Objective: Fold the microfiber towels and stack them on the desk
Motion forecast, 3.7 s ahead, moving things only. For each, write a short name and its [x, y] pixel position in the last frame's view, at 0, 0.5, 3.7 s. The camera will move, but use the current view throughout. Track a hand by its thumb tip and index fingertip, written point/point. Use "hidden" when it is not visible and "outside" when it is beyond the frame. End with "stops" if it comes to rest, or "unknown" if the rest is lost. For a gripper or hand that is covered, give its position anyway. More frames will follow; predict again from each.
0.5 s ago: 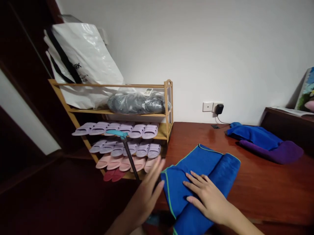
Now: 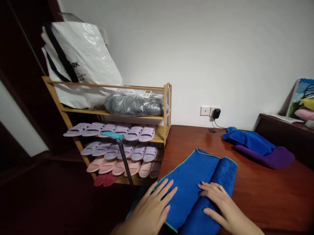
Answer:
blue towel with green trim: [196, 189] [203, 191] [224, 192]
left hand: [167, 207]/[180, 190] [184, 199]/[173, 199] [192, 183]/[192, 168]
right hand: [208, 212]/[200, 197] [255, 211]/[248, 200] unknown

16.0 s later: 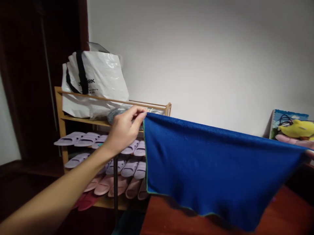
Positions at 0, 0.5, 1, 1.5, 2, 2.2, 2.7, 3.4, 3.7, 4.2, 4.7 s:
blue towel with green trim: [218, 170] [195, 205] [193, 197] [193, 194] [193, 194] [193, 194] [196, 203] [195, 199] [195, 199] [199, 202] [197, 192]
purple towel: [244, 179] [244, 179] [244, 179] [251, 176] stops
left hand: [146, 114]/[149, 115] [151, 156]/[152, 159] [161, 165]/[161, 168] [180, 183]/[182, 173] [181, 184]/[182, 173] [181, 184]/[181, 174] [183, 173]/[181, 163] [183, 170]/[182, 163] [183, 169]/[180, 161] [180, 232]/[186, 204] [178, 217]/[182, 196]

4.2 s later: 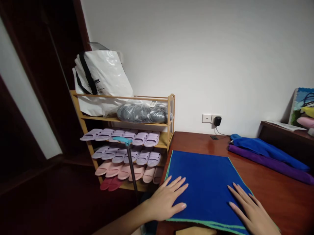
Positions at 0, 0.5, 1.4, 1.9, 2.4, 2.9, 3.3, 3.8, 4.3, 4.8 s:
blue towel with green trim: [206, 186] [203, 177] [197, 155] [195, 147] [194, 144] stops
purple towel: [270, 163] [270, 163] [270, 163] [270, 163] [270, 163] [270, 163] [272, 165] [268, 164] [263, 170] [254, 185]
left hand: [186, 209]/[191, 187] [184, 197]/[188, 180] unknown
right hand: [232, 209]/[228, 189] [233, 199]/[230, 180] [208, 165]/[208, 156] [204, 156]/[205, 149] [208, 152]/[211, 147] [264, 168]/[270, 163] [263, 167]/[268, 166] [267, 167]/[266, 164] [270, 180]/[271, 178] [250, 197]/[248, 183]

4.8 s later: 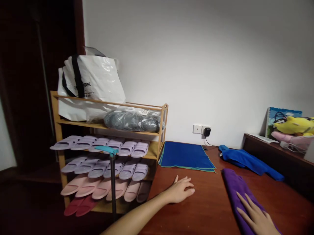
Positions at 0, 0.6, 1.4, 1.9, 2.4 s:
purple towel: [243, 199] [209, 196] [204, 207] [197, 208] [200, 212]
left hand: [196, 194]/[197, 189] outside/[231, 223] outside/[193, 225] outside/[167, 230] [164, 234]/[163, 226]
right hand: [240, 212]/[237, 197] [217, 208]/[211, 194] [217, 210]/[212, 194] [217, 209]/[213, 195] [230, 212]/[225, 198]

